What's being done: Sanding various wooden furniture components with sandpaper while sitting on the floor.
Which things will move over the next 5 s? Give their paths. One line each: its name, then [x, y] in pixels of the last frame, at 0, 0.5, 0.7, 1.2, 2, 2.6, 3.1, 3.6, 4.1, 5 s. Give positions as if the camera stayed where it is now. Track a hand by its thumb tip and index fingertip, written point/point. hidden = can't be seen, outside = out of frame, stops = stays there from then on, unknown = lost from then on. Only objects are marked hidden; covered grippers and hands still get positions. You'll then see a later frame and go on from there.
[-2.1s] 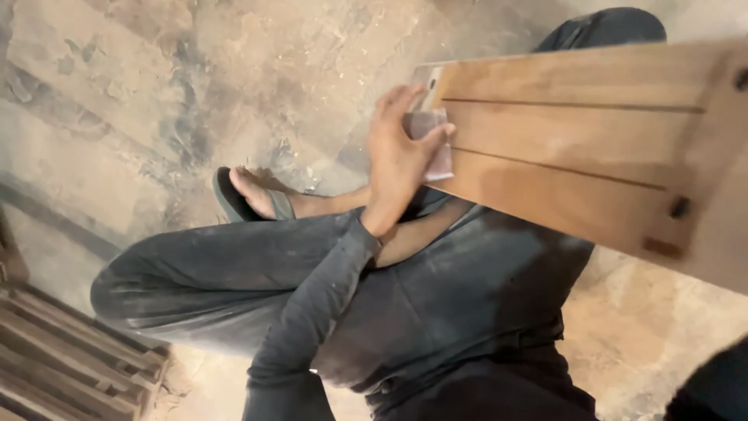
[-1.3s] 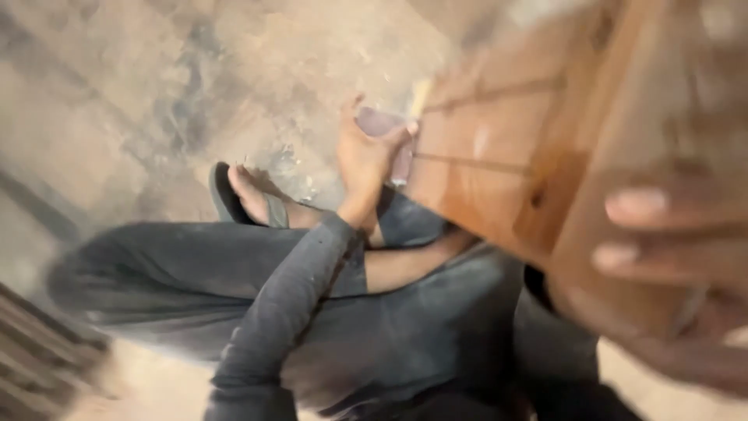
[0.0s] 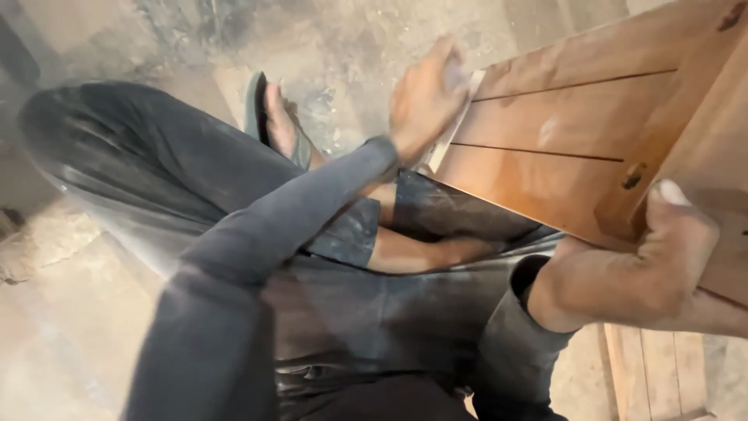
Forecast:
grooved wooden panel with two battens: [608, 134] [590, 120] [590, 129] [596, 117] [622, 248] [633, 236] [607, 224] [604, 228] [612, 239] [628, 264]
folded reddish sandpaper: [451, 88] [453, 77] [418, 148] [467, 72] [432, 190] [478, 206] [469, 209] [491, 228] [515, 213] [486, 190]
left hand: [466, 84]/[454, 54] [463, 77]/[452, 49] [435, 137]/[425, 111] [482, 68]/[466, 44] [435, 188]/[443, 164] [475, 208]/[490, 196] [468, 223]/[471, 206] [490, 233]/[497, 222] [502, 222]/[514, 208] [480, 208]/[494, 163]
right hand: [676, 194]/[707, 214] [668, 183]/[663, 211] [680, 190]/[662, 230] [673, 178]/[663, 196] [726, 371]/outside [694, 212]/[715, 208] [537, 118]/[552, 141] [544, 120]/[549, 135] unknown

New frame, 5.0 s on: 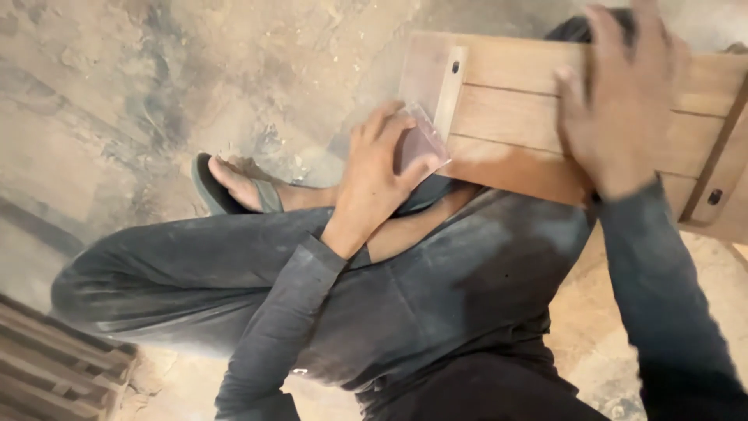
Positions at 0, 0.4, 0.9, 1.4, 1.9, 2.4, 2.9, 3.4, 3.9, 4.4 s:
grooved wooden panel with two battens: [579, 126] [536, 125] [536, 125] [536, 125] [536, 125] [536, 125] [536, 125] [536, 125] [536, 125] [520, 125]
folded reddish sandpaper: [420, 143] [412, 129] [434, 124] [436, 120] [434, 121] [419, 143] [421, 169] [426, 167] [435, 123] [446, 143]
left hand: [426, 160]/[411, 117] [404, 132]/[408, 113] [413, 130]/[396, 89] [417, 127]/[421, 132] [404, 117]/[396, 149] [413, 136]/[415, 107] [419, 152]/[428, 139] [426, 146]/[431, 132] [436, 152]/[449, 97] [451, 166]/[463, 123]
right hand: [564, 80]/[586, 33] [576, 106]/[573, 86] [473, 126]/[456, 137] [467, 126]/[453, 141] [448, 145]/[466, 165] [437, 157]/[468, 92] [445, 147]/[443, 139] [445, 143]/[447, 140] [481, 130]/[480, 131] [665, 113]/[684, 113]

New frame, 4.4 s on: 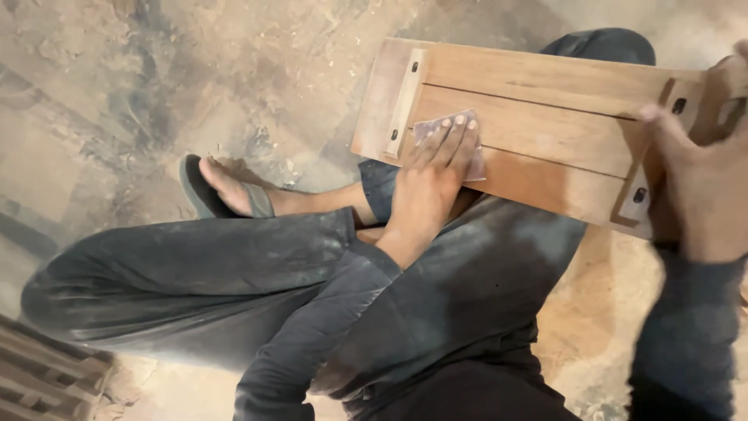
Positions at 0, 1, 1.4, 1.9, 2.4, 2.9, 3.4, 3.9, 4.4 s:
grooved wooden panel with two battens: [528, 129] [530, 129] [542, 140] [542, 141] [548, 135] [542, 132] [547, 127] [553, 130] [556, 132]
folded reddish sandpaper: [451, 145] [490, 148] [485, 122] [508, 138] [512, 143] [519, 146] [522, 115] [514, 74] [504, 83]
left hand: [456, 168]/[469, 125] [475, 169]/[512, 128] [463, 150]/[498, 113] [487, 155]/[526, 125] [486, 152]/[519, 128] [498, 146]/[527, 113] [513, 114]/[535, 77] [519, 82]/[542, 40] [500, 112]/[530, 84]
right hand: [682, 117]/[703, 117] [625, 187]/[685, 178] [648, 189]/[702, 176] [655, 202]/[703, 196] [658, 198]/[697, 192] [648, 200]/[695, 192] [648, 201]/[691, 190] [658, 204]/[694, 193] [657, 206]/[694, 190]

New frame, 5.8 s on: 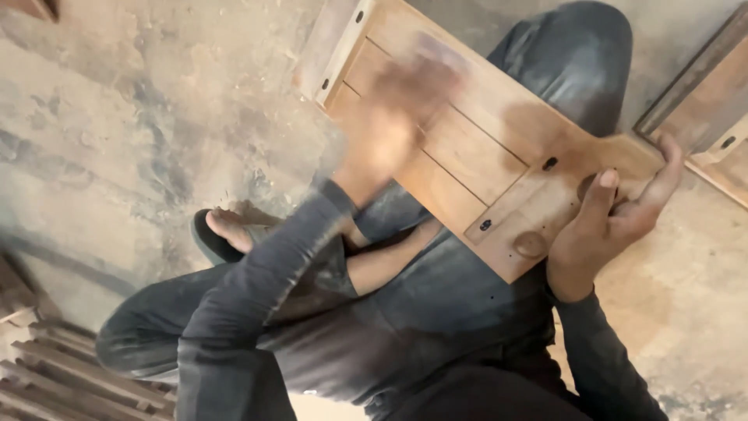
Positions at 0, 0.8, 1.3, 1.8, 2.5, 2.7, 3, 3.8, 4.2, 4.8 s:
folded reddish sandpaper: [428, 72] [472, 178] [435, 159] [415, 134] [389, 112] [428, 151] [433, 155] [390, 150] [398, 166] [418, 189]
left hand: [426, 131]/[461, 99] [446, 188]/[471, 146] [417, 154]/[423, 116] [407, 147]/[414, 100] [391, 136]/[391, 98] [412, 154]/[415, 115] [405, 161]/[411, 123] [387, 172]/[387, 130] [390, 180]/[392, 139] [407, 187]/[420, 150]
right hand: [611, 172]/[658, 150] [608, 175]/[646, 152] [602, 172]/[643, 147] [603, 178]/[641, 149] [600, 174]/[646, 150] [601, 177]/[649, 151] [602, 171]/[645, 147] [597, 170]/[641, 147] [597, 175]/[636, 148] [604, 172]/[645, 149]

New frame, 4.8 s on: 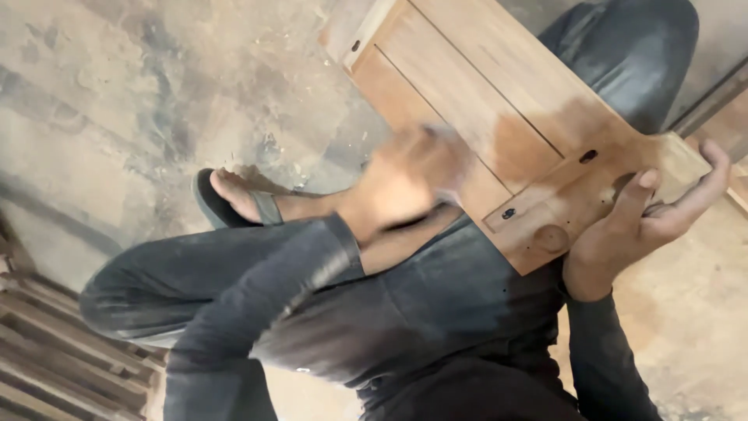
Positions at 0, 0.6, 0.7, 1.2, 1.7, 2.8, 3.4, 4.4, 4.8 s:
folded reddish sandpaper: [439, 161] [399, 77] [426, 111] [505, 147] [485, 145] [446, 134] [437, 103] [392, 124] [378, 139]
left hand: [427, 158]/[449, 118] [421, 127]/[446, 95] [432, 142]/[459, 105] [474, 169]/[502, 130] [464, 168]/[494, 139] [437, 165]/[459, 133] [440, 143]/[458, 106] [408, 152]/[415, 122] [393, 169]/[403, 135]
right hand: [656, 167]/[701, 147] [648, 170]/[693, 151] [648, 171]/[694, 150] [637, 176]/[682, 151] [640, 176]/[690, 151] [646, 170]/[691, 150] [648, 175]/[706, 156] [648, 181]/[716, 159] [642, 179]/[696, 155]

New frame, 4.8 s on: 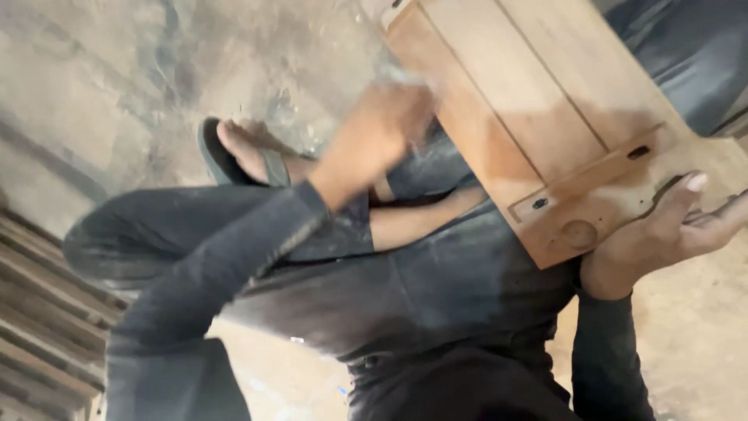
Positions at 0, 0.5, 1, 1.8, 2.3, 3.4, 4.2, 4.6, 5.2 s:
folded reddish sandpaper: [411, 105] [386, 73] [389, 64] [425, 105] [396, 64] [475, 139] [466, 128] [416, 99] [464, 187]
left hand: [422, 141]/[441, 104] [403, 122]/[420, 87] [406, 107]/[418, 73] [423, 113]/[431, 88] [409, 98]/[415, 74] [457, 126]/[463, 97] [463, 172]/[486, 126] [430, 142]/[448, 104] [460, 215]/[477, 170]
right hand: [693, 182]/[747, 165] [685, 184]/[703, 163] [692, 187]/[702, 164] [687, 189]/[731, 167] [693, 191]/[723, 164] [700, 183]/[745, 158] [700, 180]/outside [697, 184]/outside [698, 185]/outside

